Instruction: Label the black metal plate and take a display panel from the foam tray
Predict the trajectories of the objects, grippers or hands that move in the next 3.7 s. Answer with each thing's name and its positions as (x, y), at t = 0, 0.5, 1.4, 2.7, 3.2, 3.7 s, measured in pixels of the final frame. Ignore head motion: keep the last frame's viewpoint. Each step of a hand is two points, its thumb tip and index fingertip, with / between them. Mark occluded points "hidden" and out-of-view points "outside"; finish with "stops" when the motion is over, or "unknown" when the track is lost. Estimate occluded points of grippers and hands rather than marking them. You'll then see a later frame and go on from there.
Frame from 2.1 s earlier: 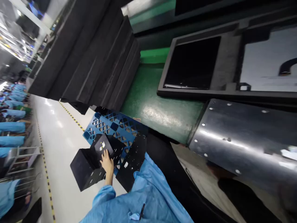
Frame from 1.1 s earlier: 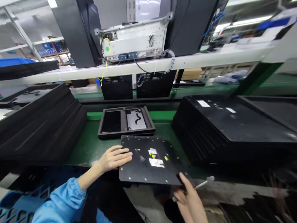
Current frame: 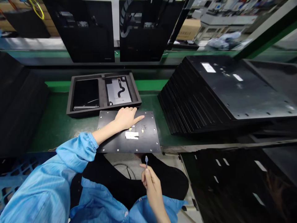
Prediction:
small metal pry tool: (147, 162) (148, 159) (149, 154) hidden (130, 84) (93, 83)
silver display panel with flex cable: hidden hidden hidden hidden (112, 94) (85, 98)
left hand: (144, 117)/(136, 113) (143, 117)/(135, 113) (124, 141)/(138, 135) (133, 155)/(136, 140) (134, 155)/(135, 136) (133, 156)/(133, 136)

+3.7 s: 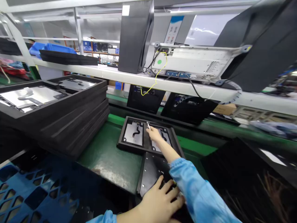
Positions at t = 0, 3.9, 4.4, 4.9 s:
black metal plate with a white patch: hidden outside (179, 189) (178, 186)
small metal pry tool: (148, 126) outside (221, 207) outside
left hand: outside/(186, 198) (164, 222)/outside (140, 169)/(162, 170) (189, 174)/(183, 163)
right hand: (148, 126)/(147, 128) outside outside/(220, 207) outside

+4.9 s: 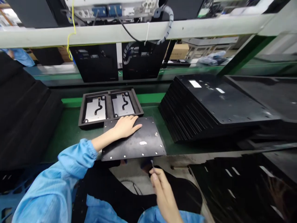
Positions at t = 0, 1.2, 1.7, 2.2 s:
small metal pry tool: (153, 165) (154, 163) (157, 159) (155, 158)
left hand: (141, 125)/(138, 118) (145, 124)/(141, 118) (149, 132)/(146, 119) (128, 148)/(141, 141)
right hand: (154, 175)/(151, 172) (154, 170)/(149, 166) (174, 176)/(162, 162) (174, 172)/(164, 161)

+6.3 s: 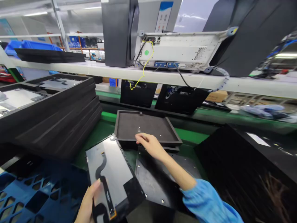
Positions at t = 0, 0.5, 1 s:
small metal pry tool: (140, 133) (193, 127) (173, 112)
silver display panel with orange-tipped flex cable: (113, 178) (174, 134) (170, 122)
left hand: (103, 178)/(108, 176) (149, 184)/(147, 162) (150, 185)/(152, 171)
right hand: (137, 138)/(134, 140) (178, 135)/(178, 135) (173, 115)/(173, 116)

